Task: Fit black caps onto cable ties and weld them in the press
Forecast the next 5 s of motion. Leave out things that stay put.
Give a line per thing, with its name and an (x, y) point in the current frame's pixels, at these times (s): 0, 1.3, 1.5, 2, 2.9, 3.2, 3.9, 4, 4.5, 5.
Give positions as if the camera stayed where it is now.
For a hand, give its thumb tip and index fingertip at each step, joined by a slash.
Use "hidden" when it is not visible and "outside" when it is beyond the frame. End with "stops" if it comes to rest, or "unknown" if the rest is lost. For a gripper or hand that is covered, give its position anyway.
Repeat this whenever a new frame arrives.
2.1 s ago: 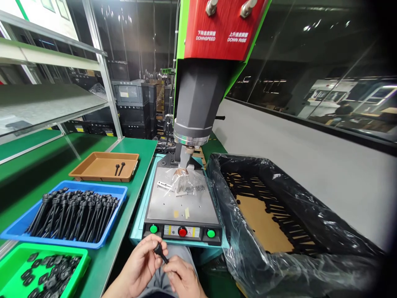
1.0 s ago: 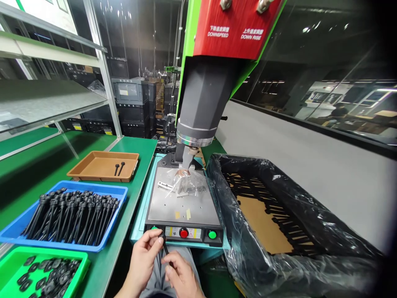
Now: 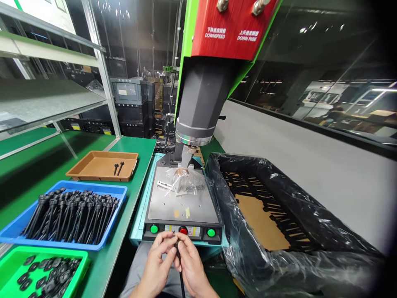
black cable tie with cap: (181, 272) (182, 275) (182, 275) (176, 239) (177, 193) (184, 182) (182, 178) stops
clear plastic film: (184, 180) (184, 180) (183, 182) (182, 183) (179, 180) (180, 181) (179, 181) (179, 181) (183, 179) (198, 177)
left hand: (175, 250)/(178, 240) (169, 201)/(168, 194) (166, 199)/(165, 193) (168, 197)/(162, 188) (172, 199)/(168, 187) (173, 200)/(169, 187) (173, 196)/(169, 185) (173, 196)/(169, 185) (176, 199)/(172, 186) (181, 203)/(176, 189)
right hand: (180, 241)/(174, 237) (181, 248)/(176, 250) (180, 247)/(176, 247) (173, 212)/(171, 211) (177, 184)/(179, 179) (185, 179)/(187, 175) (183, 171)/(184, 166) (184, 171)/(183, 167) (194, 169)/(192, 168) (201, 177)/(200, 177)

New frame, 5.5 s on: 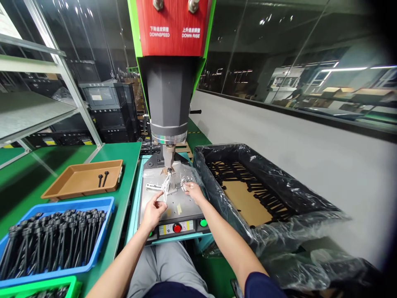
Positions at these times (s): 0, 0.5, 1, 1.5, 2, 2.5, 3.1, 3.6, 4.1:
clear plastic film: (177, 181) (175, 182) (175, 181) (172, 182) (172, 182) (172, 182) (172, 182) (172, 183) (160, 180)
left hand: (168, 205)/(164, 192) (167, 206)/(163, 193) (165, 206)/(163, 198) (145, 226)/(138, 218) (145, 233)/(138, 219) (145, 234)/(139, 220) (165, 206)/(165, 199) (161, 204)/(163, 199) (161, 198)/(159, 192)
right hand: (184, 186)/(184, 185) (186, 192)/(186, 193) (187, 194)/(185, 196) (206, 218)/(208, 211) (206, 223)/(210, 212) (205, 223)/(211, 212) (206, 224)/(211, 212) (206, 225)/(211, 212) (164, 224)/(159, 218)

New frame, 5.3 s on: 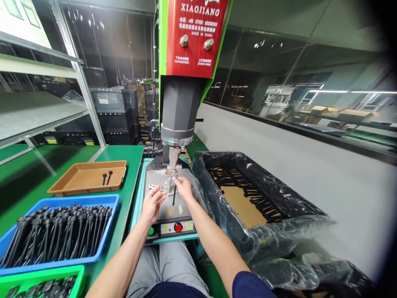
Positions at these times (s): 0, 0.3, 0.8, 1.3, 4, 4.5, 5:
black cable tie with cap: (174, 192) (173, 229) (166, 217) (160, 220) hidden hidden hidden
small black cap: hidden hidden hidden hidden hidden (136, 263) (156, 248)
left hand: (162, 192)/(160, 186) (160, 198)/(158, 193) (168, 227)/(169, 224) (163, 234)/(164, 236) (72, 285)/(73, 282) (138, 266)/(140, 267) (159, 251)/(162, 246)
right hand: (174, 180)/(175, 181) (170, 207)/(171, 207) (163, 220)/(166, 211) (154, 225)/(160, 213) unknown

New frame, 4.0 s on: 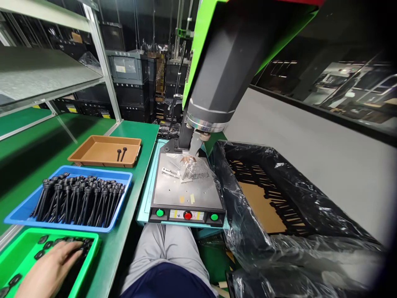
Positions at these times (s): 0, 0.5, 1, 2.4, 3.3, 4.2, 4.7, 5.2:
black cable tie: hidden hidden (308, 276) (187, 225) (187, 226) (198, 225) (191, 194) (209, 185)
small black cap: hidden (146, 244) (166, 235) (181, 218) (182, 218) (192, 202) hidden hidden
left hand: (87, 250)/(88, 246) (147, 247)/(149, 248) (169, 239)/(172, 234) (180, 219)/(183, 211) (180, 220)/(183, 212) (172, 190)/(171, 187) (171, 178)/(167, 174) (186, 181)/(174, 167)

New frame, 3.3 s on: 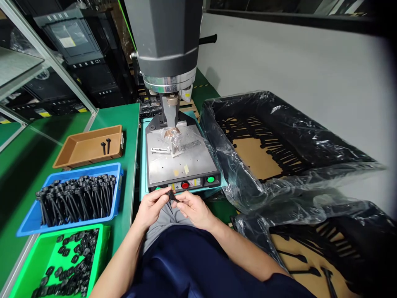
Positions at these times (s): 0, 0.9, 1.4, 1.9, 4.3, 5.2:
black cable tie: (176, 199) (190, 194) (182, 167) (198, 153) (173, 141) (173, 141)
small black cap: (171, 194) (181, 175) hidden hidden hidden hidden
left hand: (168, 196)/(172, 188) (160, 169)/(160, 167) (158, 158)/(153, 155) (170, 158)/(157, 147) (167, 152)/(164, 140) (163, 155)/(157, 142)
right hand: (177, 205)/(176, 201) (181, 176)/(179, 175) (174, 151)/(177, 145) (190, 139)/(190, 135) (192, 134)/(188, 132) (194, 132)/(191, 133)

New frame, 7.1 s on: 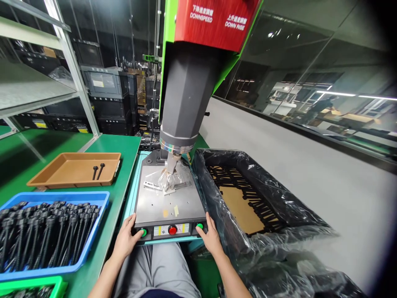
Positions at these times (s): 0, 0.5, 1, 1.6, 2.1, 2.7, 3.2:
black cable tie: (169, 178) (169, 178) (169, 178) (168, 178) (169, 179) (173, 216) (164, 219)
small black cap: hidden hidden hidden (171, 170) (172, 169) (174, 200) (165, 215)
left hand: (140, 228)/(136, 214) (158, 192)/(156, 183) (162, 187)/(160, 182) (164, 185)/(162, 174) (162, 185)/(160, 175) (155, 195)/(153, 182) (165, 226)/(166, 222)
right hand: (199, 226)/(207, 212) (200, 226)/(206, 212) (176, 205)/(175, 200) (171, 173)/(173, 168) (172, 170)/(172, 167) (172, 204)/(173, 198) (160, 221)/(164, 214)

